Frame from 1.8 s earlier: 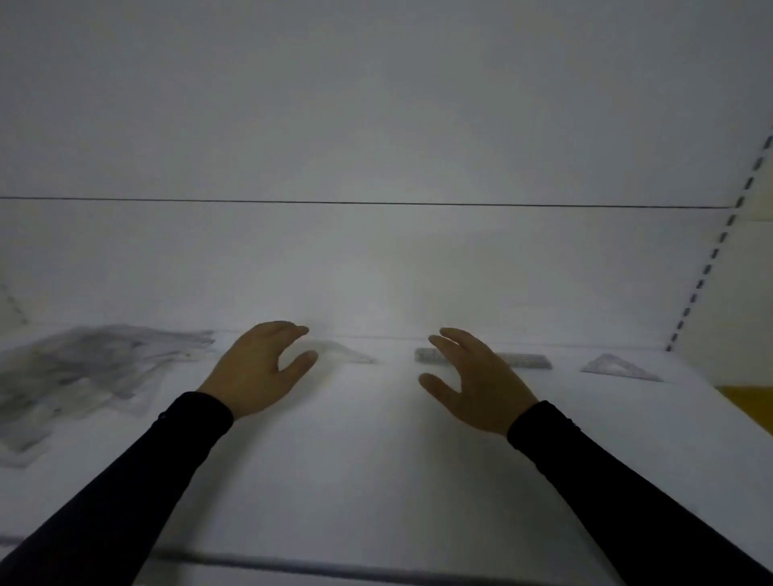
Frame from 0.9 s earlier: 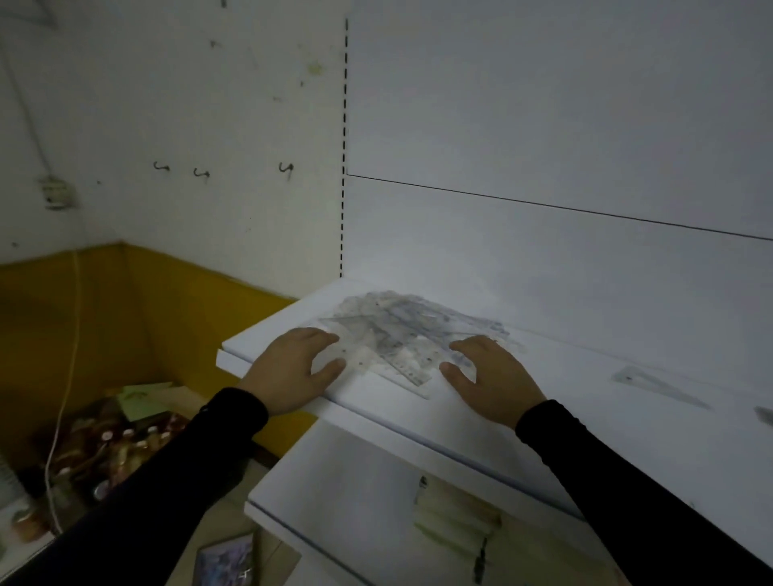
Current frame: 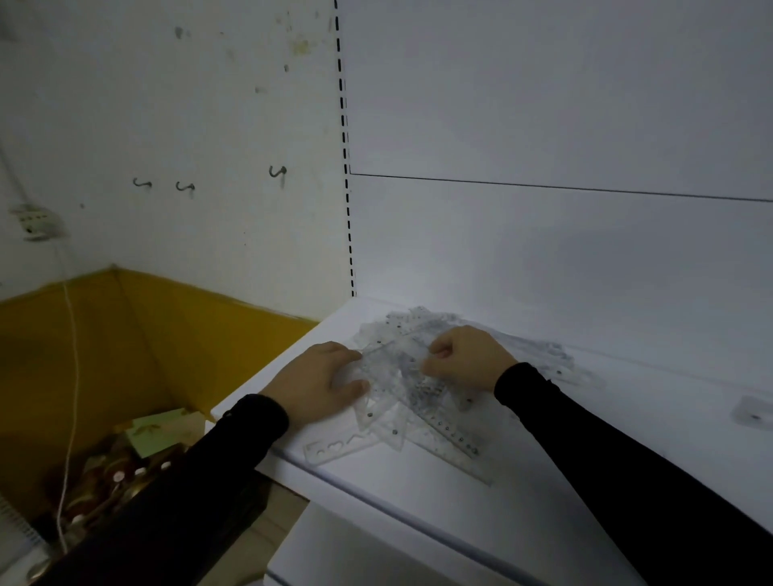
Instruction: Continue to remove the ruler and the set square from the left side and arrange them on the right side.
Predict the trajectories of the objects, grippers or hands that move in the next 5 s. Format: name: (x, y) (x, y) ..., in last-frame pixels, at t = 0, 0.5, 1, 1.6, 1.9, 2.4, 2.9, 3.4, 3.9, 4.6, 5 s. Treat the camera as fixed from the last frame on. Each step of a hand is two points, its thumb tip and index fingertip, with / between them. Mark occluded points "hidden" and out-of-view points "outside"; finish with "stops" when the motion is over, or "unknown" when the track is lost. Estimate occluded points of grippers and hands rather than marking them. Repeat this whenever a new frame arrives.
clear straight ruler: (417, 350) (409, 299) (450, 337) (490, 386) (583, 424) outside outside outside outside outside outside
clear isosceles set square: hidden hidden hidden hidden (420, 365) outside outside outside outside outside outside
left hand: (371, 377)/(362, 349) (359, 360)/(364, 338) (379, 371)/(370, 341) (392, 360)/(392, 323) (449, 388)/(456, 351) outside/(752, 460) outside outside outside outside outside
right hand: (423, 365)/(454, 366) (412, 322)/(426, 305) (460, 357)/(475, 331) (511, 416)/(529, 387) (615, 464)/(635, 427) outside outside outside outside outside outside

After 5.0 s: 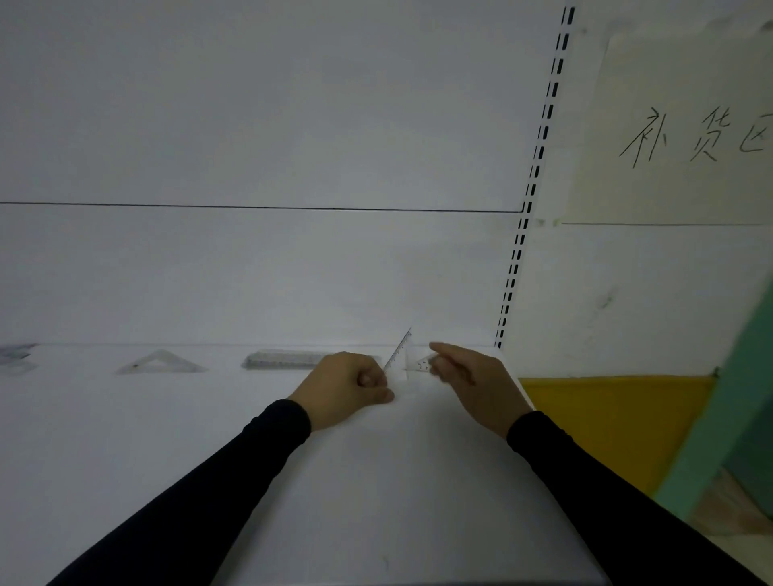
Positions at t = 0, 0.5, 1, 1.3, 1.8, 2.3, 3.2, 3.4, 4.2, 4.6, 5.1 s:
clear isosceles set square: (401, 361) (414, 393) (413, 378) (436, 362) stops
left hand: (393, 394)/(377, 396) (393, 370)/(393, 382) (383, 379)/(369, 398) (380, 430)/(364, 380) (387, 433)/(364, 381) (165, 437)/(163, 388) outside outside outside outside outside
right hand: (439, 360)/(429, 345) (426, 367)/(408, 360) (426, 389)/(432, 362) (445, 368)/(459, 360) (445, 365)/(457, 346) (307, 397)/(315, 356) outside outside outside outside outside

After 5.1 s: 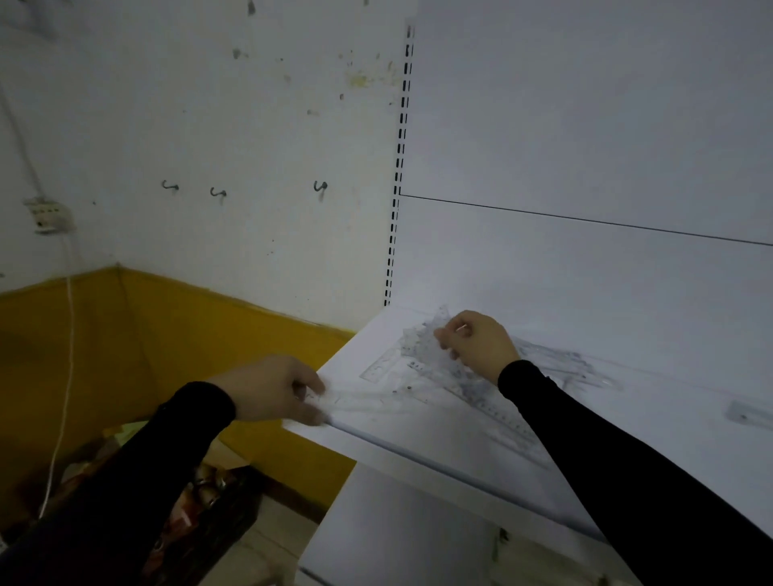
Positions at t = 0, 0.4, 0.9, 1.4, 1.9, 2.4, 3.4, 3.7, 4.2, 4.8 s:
clear ruler with wavy cutout: (366, 400) (408, 380) (582, 410) outside outside outside outside stops
clear isosceles set square: (435, 332) (495, 357) (710, 422) outside outside outside outside stops
left hand: (330, 412)/(328, 384) (381, 383)/(380, 364) (559, 413)/(554, 389) outside outside outside outside outside outside (516, 441)/(481, 400)
right hand: (439, 329)/(447, 336) (504, 350)/(518, 331) (746, 445)/(750, 421) outside outside outside outside outside outside (607, 441)/(557, 388)

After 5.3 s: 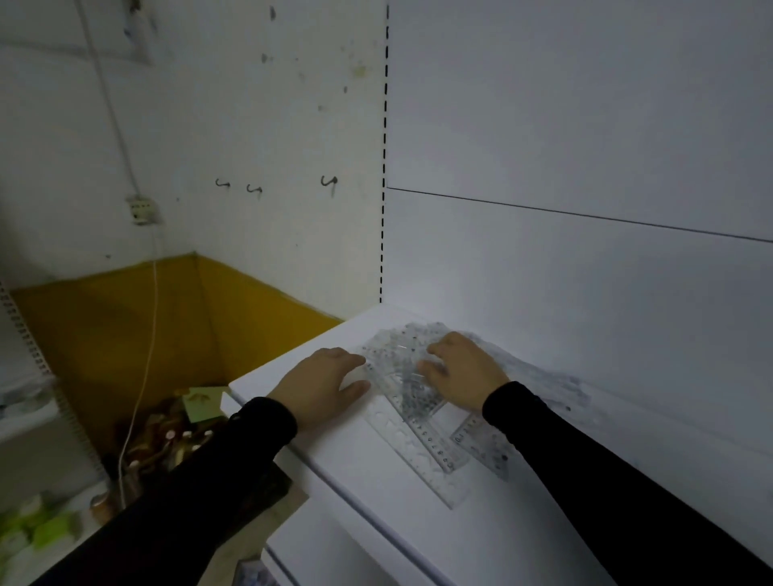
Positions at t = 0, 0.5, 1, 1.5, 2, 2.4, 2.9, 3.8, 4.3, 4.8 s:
clear narrow set square: hidden (406, 347) (404, 337) (442, 346) (469, 357) (552, 406) (596, 443) (660, 517) outside hidden
clear ruler with bold numbers: hidden hidden hidden hidden hidden hidden (493, 386) (520, 353) (761, 469) outside
left hand: (372, 377)/(367, 353) (379, 361)/(384, 346) (389, 318)/(392, 315) (402, 332)/(413, 339) (408, 345)/(414, 344) (457, 373)/(466, 350) (496, 419)/(505, 393) (502, 366)/(521, 345) (716, 470)/(731, 435) outside
right hand: (423, 362)/(438, 370) (415, 358)/(429, 367) (398, 335)/(399, 334) (424, 348)/(452, 304) (464, 367)/(486, 347) (545, 412)/(573, 395) (587, 452)/(621, 437) (650, 542)/(695, 520) outside unknown

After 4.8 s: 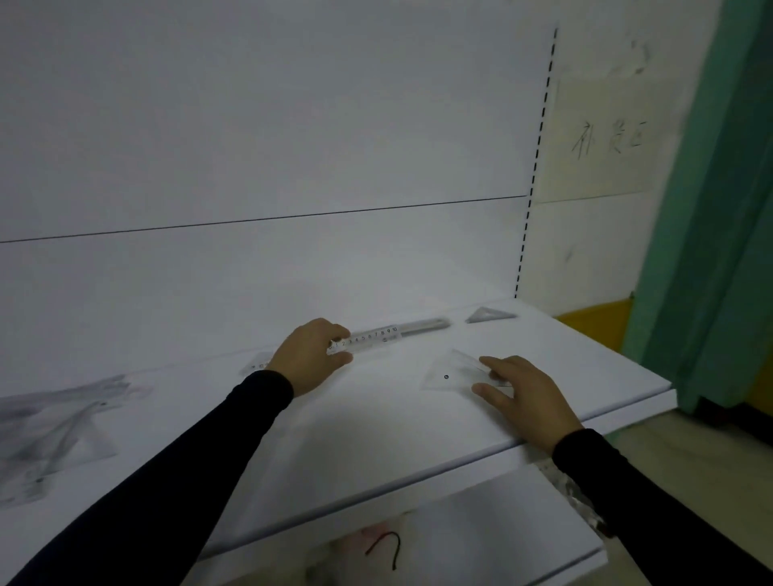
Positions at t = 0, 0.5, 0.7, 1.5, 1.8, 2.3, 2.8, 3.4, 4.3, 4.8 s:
clear narrow set square: (460, 376) (489, 346) (488, 343) (308, 367) (268, 358) (269, 361) (280, 359) stops
clear ruler with bold numbers: (362, 338) (412, 319) (416, 320) (403, 329) stops
left hand: (351, 351)/(349, 332) (408, 323)/(405, 313) (414, 323)/(409, 319) (243, 419)/(200, 404) (240, 419)/(198, 398) (240, 417)/(204, 401) (125, 444)/(85, 431) outside outside outside
right hand: (474, 384)/(479, 358) (502, 346)/(503, 328) (500, 344)/(501, 326) (324, 369)/(324, 353) (269, 359)/(280, 348) (279, 363)/(285, 344) (226, 411)/(215, 378) outside (37, 399)/(51, 410) (1, 421)/(35, 397)

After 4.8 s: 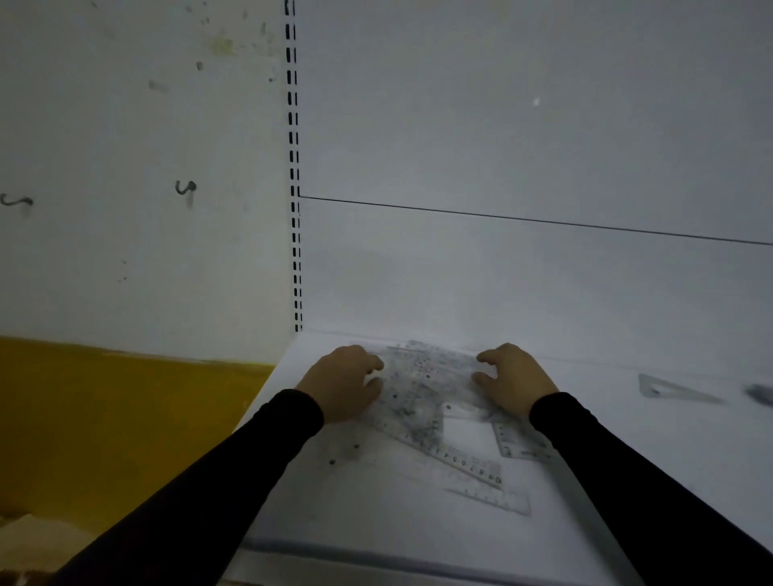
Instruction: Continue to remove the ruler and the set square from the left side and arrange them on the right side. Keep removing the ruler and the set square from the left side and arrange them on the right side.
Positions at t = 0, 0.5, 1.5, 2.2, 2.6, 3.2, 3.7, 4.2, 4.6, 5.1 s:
clear narrow set square: (396, 381) (417, 371) (423, 368) (692, 463) (730, 440) (676, 387) (707, 392) (751, 397) stops
clear straight ruler: (457, 362) (478, 363) (536, 386) outside outside outside outside outside outside outside
left hand: (385, 374)/(381, 360) (411, 379)/(391, 354) (411, 377)/(414, 333) (689, 474)/(697, 427) (727, 450)/(723, 409) (671, 394)/(669, 364) (722, 403)/(691, 371) outside/(736, 417) outside/(735, 418) outside/(731, 410)
right hand: (475, 370)/(480, 355) (487, 372)/(498, 367) (554, 408)/(564, 383) outside outside outside outside outside outside outside

